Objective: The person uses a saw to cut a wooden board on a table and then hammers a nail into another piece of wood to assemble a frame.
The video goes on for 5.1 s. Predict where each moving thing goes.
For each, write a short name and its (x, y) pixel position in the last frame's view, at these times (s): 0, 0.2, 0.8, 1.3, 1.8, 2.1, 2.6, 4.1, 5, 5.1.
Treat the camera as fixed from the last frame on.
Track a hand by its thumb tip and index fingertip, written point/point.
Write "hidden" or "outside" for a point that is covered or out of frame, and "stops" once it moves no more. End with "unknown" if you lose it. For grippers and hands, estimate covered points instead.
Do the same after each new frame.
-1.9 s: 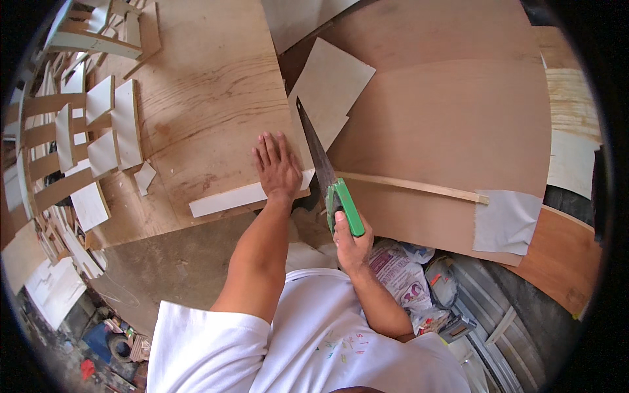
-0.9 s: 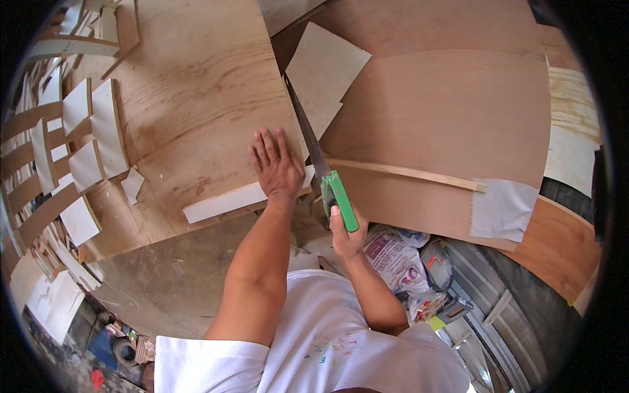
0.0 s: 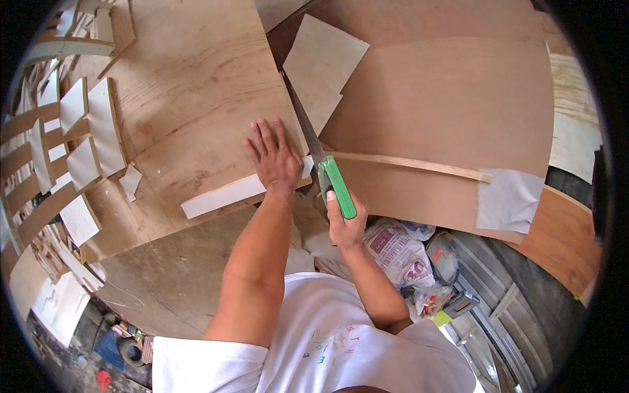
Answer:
right hand: (330, 196)/(330, 197) (333, 198)/(333, 197) (329, 192)/(329, 190) (332, 203)/(332, 204) (327, 186)/(329, 191) (333, 183)/(334, 190) (335, 201)/(336, 203) (338, 183)/(339, 195) (331, 179)/(333, 189) (327, 170)/(330, 181)

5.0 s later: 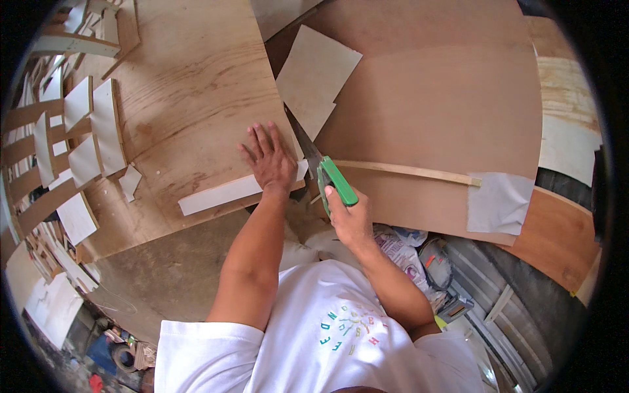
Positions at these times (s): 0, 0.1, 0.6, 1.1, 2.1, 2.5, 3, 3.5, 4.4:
hand saw with green handle: (316, 159) (315, 151) (313, 156) (328, 175) (284, 209) (215, 278) (131, 306) (83, 293) (60, 242)
white-faced wooden strip: (243, 188) (243, 187) (243, 186) (245, 188) (213, 240) (205, 319) (158, 334) (116, 326) (63, 306)
right hand: (325, 181)/(327, 191) (321, 173)/(324, 184) (318, 175)/(321, 180) (333, 207)/(333, 212) (312, 251)/(314, 249) (258, 300)/(267, 296) (157, 327)/(165, 322) (96, 310)/(100, 307) (75, 266)/(71, 262)

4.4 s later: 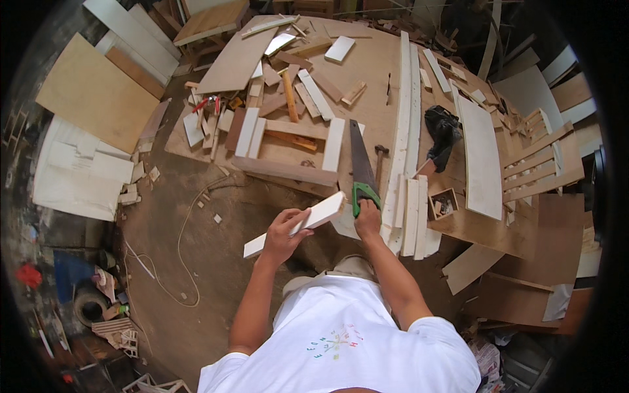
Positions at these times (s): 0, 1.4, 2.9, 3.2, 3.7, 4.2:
white-faced wooden strip: (297, 225) (296, 133) (291, 120) (274, 119) (197, 93) (223, 173)
left hand: (312, 232)/(310, 209) (251, 127)/(250, 125) (248, 108)/(242, 94) (251, 85)/(258, 73) (193, 86)/(212, 81) (243, 168)/(246, 161)
right hand: (361, 212)/(359, 203) (338, 130)/(353, 131) (354, 134)/(357, 135) (329, 134)/(329, 136) (281, 154)/(284, 155) (291, 174)/(290, 172)

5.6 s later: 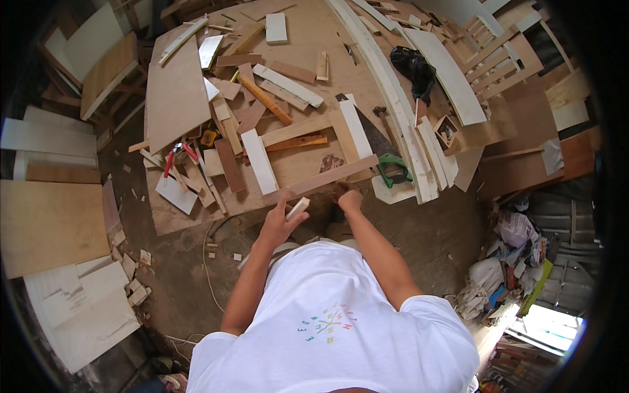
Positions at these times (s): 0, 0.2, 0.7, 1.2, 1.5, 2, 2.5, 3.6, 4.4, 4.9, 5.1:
white-faced wooden strip: (282, 225) (277, 216) (265, 191) (314, 203) (303, 207) (276, 222) (249, 229) (238, 250) (240, 251) (245, 259) (248, 260)
crumpled brown sandpaper: (331, 163) (331, 163) (330, 181) (358, 169) (339, 179) (318, 178) (248, 227) (235, 249) (245, 262) (260, 245) (255, 266)
left hand: (303, 214)/(290, 191) (302, 207)/(298, 181) (299, 180)/(293, 165) (339, 200)/(323, 170) (325, 205)/(308, 182) (286, 225)/(287, 211) (252, 231)/(267, 225) (232, 237)/(255, 234) (231, 248)/(254, 241) (242, 274)/(256, 253) (254, 268)/(255, 249)
right hand: (334, 184)/(336, 185) (328, 180)/(333, 183) (329, 188)/(330, 192) (346, 192)/(357, 191) (327, 201)/(328, 176) (326, 198)/(313, 176) (282, 224)/(268, 210) (250, 239)/(253, 223) (266, 239)/(253, 233) (283, 234)/(258, 226) (276, 247)/(258, 240)

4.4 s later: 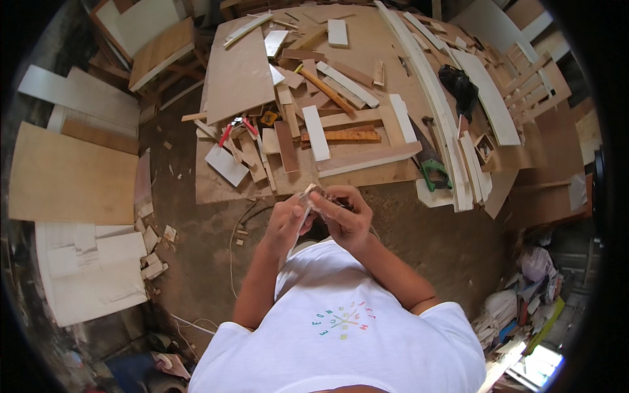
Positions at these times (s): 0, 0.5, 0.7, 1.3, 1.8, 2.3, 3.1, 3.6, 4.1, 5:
white-faced wooden strip: (300, 211) (307, 217) (308, 220) (334, 198) (390, 163) (416, 137) (348, 114) (346, 115) (353, 115) (380, 126)
crumpled brown sandpaper: (324, 199) (334, 193) (333, 205) (388, 191) (417, 160) hidden hidden hidden hidden hidden
left hand: (296, 203)/(313, 208) (306, 225)/(314, 217) (316, 225)/(313, 214) (342, 204)/(337, 194) (397, 172)/(386, 156) (405, 131)/(386, 112) (304, 129)/(300, 130) (304, 126)/(301, 125) (300, 128)/(298, 129) (329, 114)/(323, 110)
right hand: (328, 204)/(321, 191) (342, 205)/(324, 189) (337, 213)/(325, 198) (382, 195)/(388, 181) (402, 174)/(411, 161) (425, 166)/(423, 139) (375, 120)/(367, 103) (374, 121)/(368, 101) (400, 111)/(409, 111) (430, 147)/(428, 143)

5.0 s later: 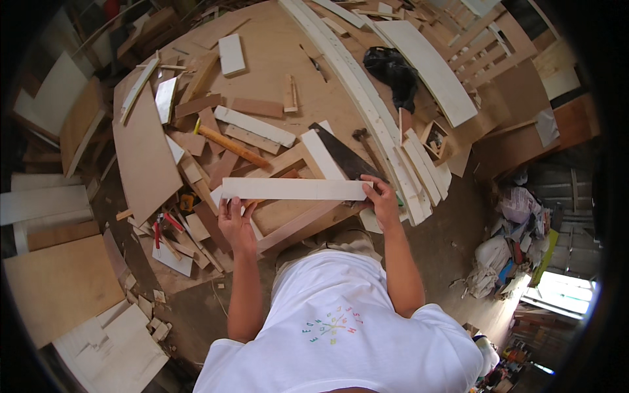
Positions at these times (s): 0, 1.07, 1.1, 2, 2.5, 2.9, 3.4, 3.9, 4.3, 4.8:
white-faced wooden strip: (296, 189) (447, 177) (451, 177) (452, 148) (452, 148) (452, 148) (446, 142) (460, 142) (459, 139) (463, 139)
claw hammer with dark wooden handle: (370, 150) (370, 150) (370, 150) (370, 150) (360, 147) (370, 148) (457, 147) (461, 139) (458, 138) (463, 146)
left hand: (235, 197)/(229, 190) (437, 183)/(431, 178) (438, 181)/(432, 176) (428, 194)/(423, 190) (374, 192)/(372, 187) (377, 189)/(377, 185) (436, 157)/(434, 154) (442, 158)/(442, 154) (426, 145)/(424, 142) (424, 145)/(419, 145)
right hand: (363, 185)/(362, 176) (448, 195)/(452, 176) (451, 194)/(455, 176) (440, 167)/(437, 154) (358, 159)/(358, 154) (368, 157)/(367, 155) (449, 159)/(455, 151) (464, 147)/(462, 139) (461, 146)/(460, 138) (461, 154)/(462, 150)

